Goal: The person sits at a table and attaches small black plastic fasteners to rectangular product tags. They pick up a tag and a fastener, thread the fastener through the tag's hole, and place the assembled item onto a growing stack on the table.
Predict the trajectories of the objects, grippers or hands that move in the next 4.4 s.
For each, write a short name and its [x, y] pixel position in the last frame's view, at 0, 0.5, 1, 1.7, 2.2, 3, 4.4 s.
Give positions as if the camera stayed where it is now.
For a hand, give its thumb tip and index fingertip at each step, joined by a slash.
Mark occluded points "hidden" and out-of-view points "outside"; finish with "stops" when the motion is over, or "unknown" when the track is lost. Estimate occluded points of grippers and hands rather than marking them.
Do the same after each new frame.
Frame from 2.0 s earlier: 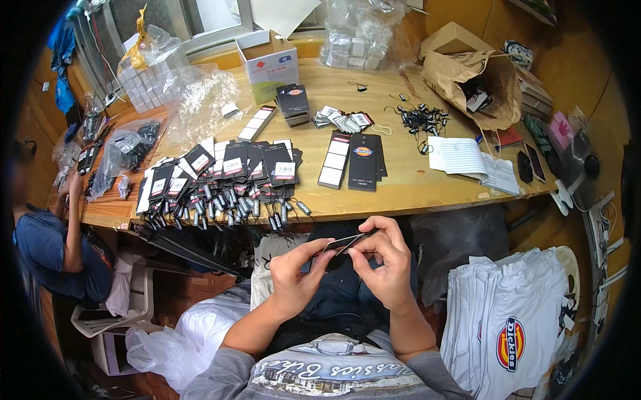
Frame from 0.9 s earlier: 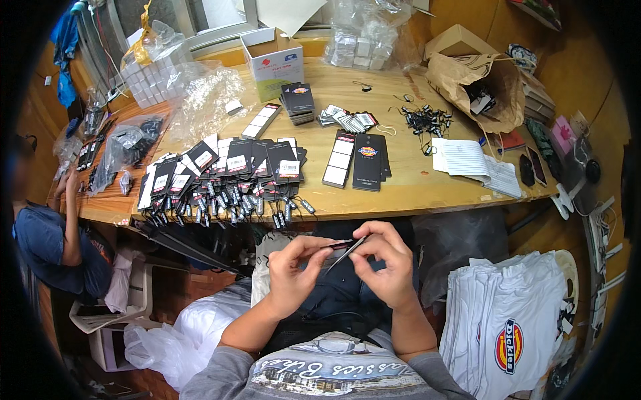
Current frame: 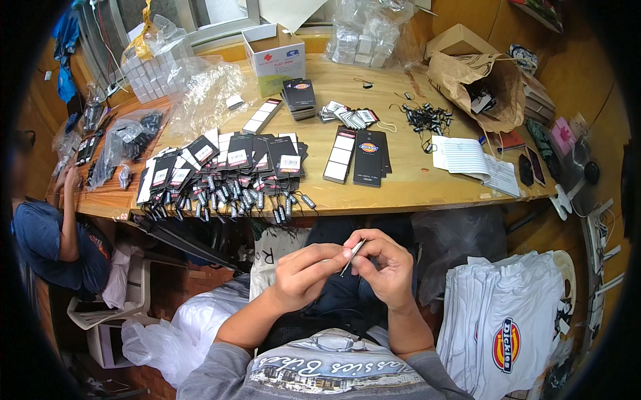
bundle of black and white tags with fastener: [352, 257] [339, 264] [327, 266] [331, 260] [330, 270] [356, 276] [303, 289]
left hand: [331, 265]/[347, 253] [340, 264]/[336, 258] [331, 251]/[329, 252] [302, 231]/[313, 228] [319, 242]/[321, 226] [346, 270]/[343, 258] [304, 293]/[307, 288]
right hand: [354, 259]/[356, 257] [342, 263]/[350, 260] [335, 265]/[341, 253] [361, 258]/[368, 245] [373, 256]/[373, 247] [364, 268]/[366, 256] [385, 273]/[374, 276]

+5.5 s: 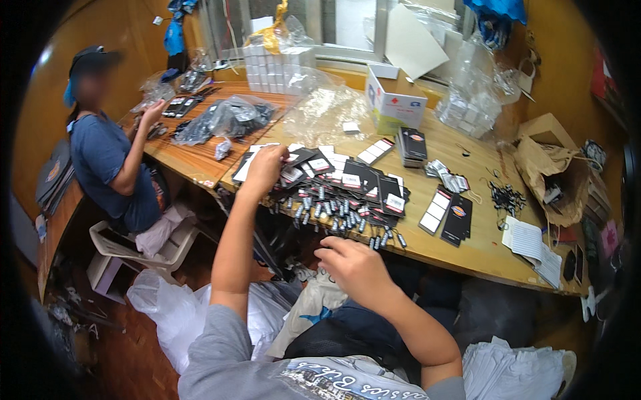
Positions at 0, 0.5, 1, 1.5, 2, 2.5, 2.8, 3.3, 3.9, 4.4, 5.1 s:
narrow tag with white panels: [436, 210] [436, 210] [438, 206] [439, 192] [439, 202] [430, 212] [437, 228] [440, 260] hidden hidden hidden
black Dickies tag: [456, 220] [456, 220] [458, 216] [466, 207] [447, 197] [435, 204] [442, 221] [446, 256] [444, 272] [467, 267] [423, 277]
small barcode tag: hidden hidden hidden hidden [461, 183] [459, 174] [455, 187] [436, 243] [432, 264] [459, 259] [414, 272]
black string fastener: hidden hidden hidden hidden hidden hidden hidden hidden [507, 218] [495, 228] [493, 266]
left hand: [280, 161]/[285, 157] [432, 213]/[442, 182] [435, 198]/[441, 174] [439, 166]/[435, 164] [438, 185]/[435, 175] [421, 194]/[419, 185] [427, 205]/[424, 200] [431, 238]/[430, 231] [431, 260]/[429, 251] [457, 255]/[461, 246] [413, 267]/[415, 260]
right hand: [330, 263]/[323, 253] [457, 226]/[464, 196] [455, 215]/[465, 193] [469, 193]/[472, 184] [472, 165]/[470, 168] [464, 169]/[468, 169] [463, 176]/[464, 173] [449, 226]/[451, 222] [508, 217]/[510, 215] [501, 230]/[501, 220] [490, 268]/[490, 263]

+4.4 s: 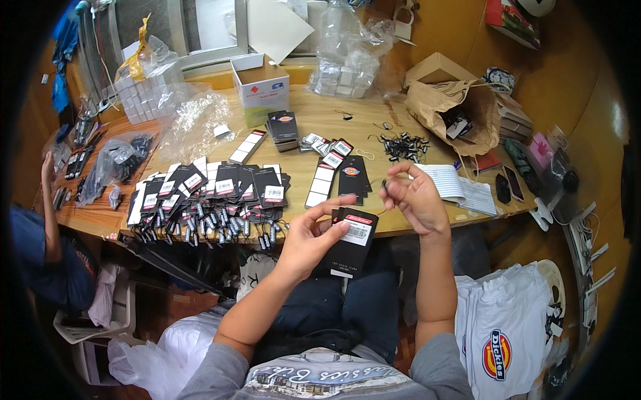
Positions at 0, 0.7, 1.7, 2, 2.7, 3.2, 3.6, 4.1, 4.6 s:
black Dickies tag: [349, 244] [306, 269] [312, 300] [309, 296] [306, 270] [296, 262] [294, 260] [308, 270] [320, 267]
small barcode tag: [356, 230] [312, 258] [325, 284] [319, 279] [310, 254] [319, 257] [318, 256] [323, 261] [330, 261]
black string fastener: [386, 186] [402, 223] [441, 233] [456, 237] [386, 255] [334, 264] [327, 263] [332, 259] [337, 255]
left hand: [348, 228]/[351, 217] [303, 256]/[303, 247] [316, 284]/[319, 277] [310, 279]/[311, 273] [296, 253]/[295, 241] [309, 257]/[295, 245] [307, 258]/[298, 246] [315, 269]/[312, 258] [318, 278]/[322, 259]
right hand: [393, 185]/[392, 175] [400, 226]/[398, 221] [480, 213]/[470, 216] [488, 225]/[487, 234] [406, 249]/[398, 256] [333, 259]/[335, 257] [328, 262]/[331, 257] [332, 261]/[335, 258] [337, 257]/[341, 256]

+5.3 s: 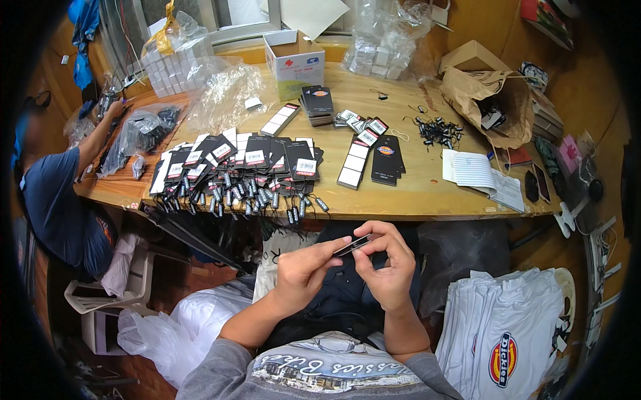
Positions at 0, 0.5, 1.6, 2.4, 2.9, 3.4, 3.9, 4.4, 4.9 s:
narrow tag with white panels: hidden [317, 251] [340, 265] [329, 267] [329, 271] [331, 267] [331, 277] [331, 285] [327, 240]
black Dickies tag: [351, 247] [348, 255] [350, 263] [338, 258] [337, 265] [336, 268] [354, 281] [348, 284] [334, 247]
small barcode tag: [354, 247] [355, 251] [354, 261] [342, 253] [342, 260] [350, 269] [355, 275] [352, 276] hidden
black string fastener: hidden hidden hidden hidden hidden [364, 262] [382, 261] [387, 261] [390, 258]
left hand: [338, 260]/[347, 238] [317, 241]/[314, 234] [331, 264]/[344, 257] [333, 256]/[329, 254] [331, 261]/[328, 258] [275, 219]/[279, 221] [362, 286]/[369, 251] [355, 270]/[362, 259] [329, 248]/[330, 243]
right hand: [356, 253]/[364, 250] [355, 257]/[364, 254] [343, 267]/[357, 263] [336, 264]/[348, 256] [345, 268]/[347, 255] [367, 258]/[365, 252] [388, 257]/[384, 253] [398, 259]/[390, 255] [389, 265]/[394, 252]

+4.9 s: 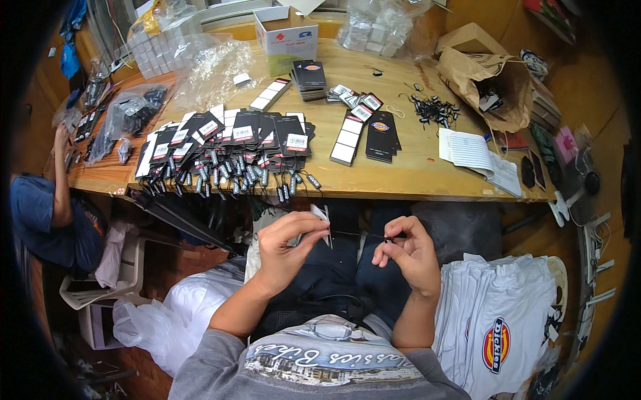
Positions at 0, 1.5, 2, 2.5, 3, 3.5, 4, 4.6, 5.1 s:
narrow tag with white panels: [319, 220] [324, 280] [274, 215] [246, 156] [229, 115] stops
black Dickies tag: [327, 227] [328, 282] [278, 216] hidden hidden hidden hidden hidden hidden
black string fastener: [387, 239] [361, 255] [332, 226] hidden hidden hidden hidden hidden hidden
narrow tag with white panels: [348, 139] [348, 139] [348, 139] [348, 139] [348, 139] [349, 138] [355, 127] [344, 123] [346, 125]
black Dickies tag: [380, 136] [380, 136] [380, 136] [380, 136] [380, 136] [387, 135] [388, 125] [344, 117] [349, 119]
left hand: [322, 229]/[324, 223] [358, 263]/[364, 232] [259, 210]/[276, 198] [270, 112]/[278, 106] [353, 145]/[356, 110] [350, 141]/[345, 109] [352, 104]/[347, 99] [340, 98]/[338, 96] [343, 99]/[338, 101]
right hand: [385, 247]/[390, 233] [367, 253]/[366, 250] [347, 227]/[347, 221] [352, 147]/[352, 136] [384, 151]/[386, 117] [394, 126]/[400, 118] [395, 107]/[394, 103] [375, 113]/[388, 108] [377, 96]/[378, 93]

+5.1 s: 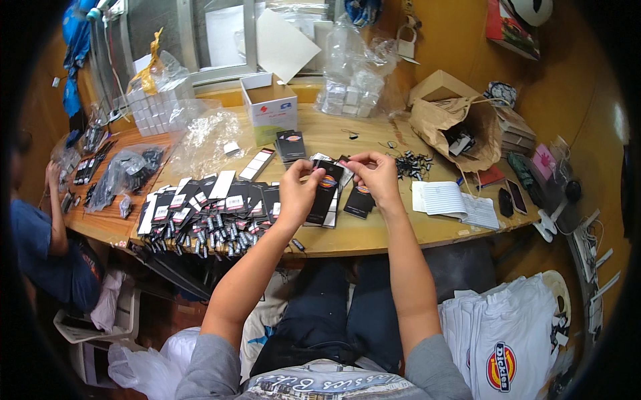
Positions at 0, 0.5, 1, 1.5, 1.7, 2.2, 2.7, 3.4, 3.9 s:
narrow tag with white panels: [319, 198] [326, 214] [334, 233] [331, 257] [332, 257] hidden hidden hidden hidden
black Dickies tag: [322, 192] [320, 199] [333, 227] [332, 251] [333, 251] [307, 268] [264, 285] [297, 309] [303, 304]
small barcode tag: [345, 174] [339, 184] [330, 215] [335, 238] [337, 237] [312, 258] [264, 275] [298, 297] [308, 290]
black string fastener: hidden hidden [397, 167] [410, 152] [397, 153] [367, 230] [408, 240] hidden hidden
left hand: [319, 170]/[315, 171] [319, 180]/[316, 181] [328, 205]/[323, 202] [330, 229]/[332, 222] [334, 229]/[335, 223] [310, 250]/[312, 240] [261, 269]/[264, 259] [293, 291]/[295, 286] [303, 284]/[303, 273]
right hand: [349, 164]/[351, 161] [348, 173]/[349, 169] [395, 172]/[401, 176] [412, 131]/[410, 136] [399, 143]/[397, 147] [368, 232]/[365, 229] [410, 239]/[406, 237] [452, 245]/[441, 247] [372, 267]/[375, 263]

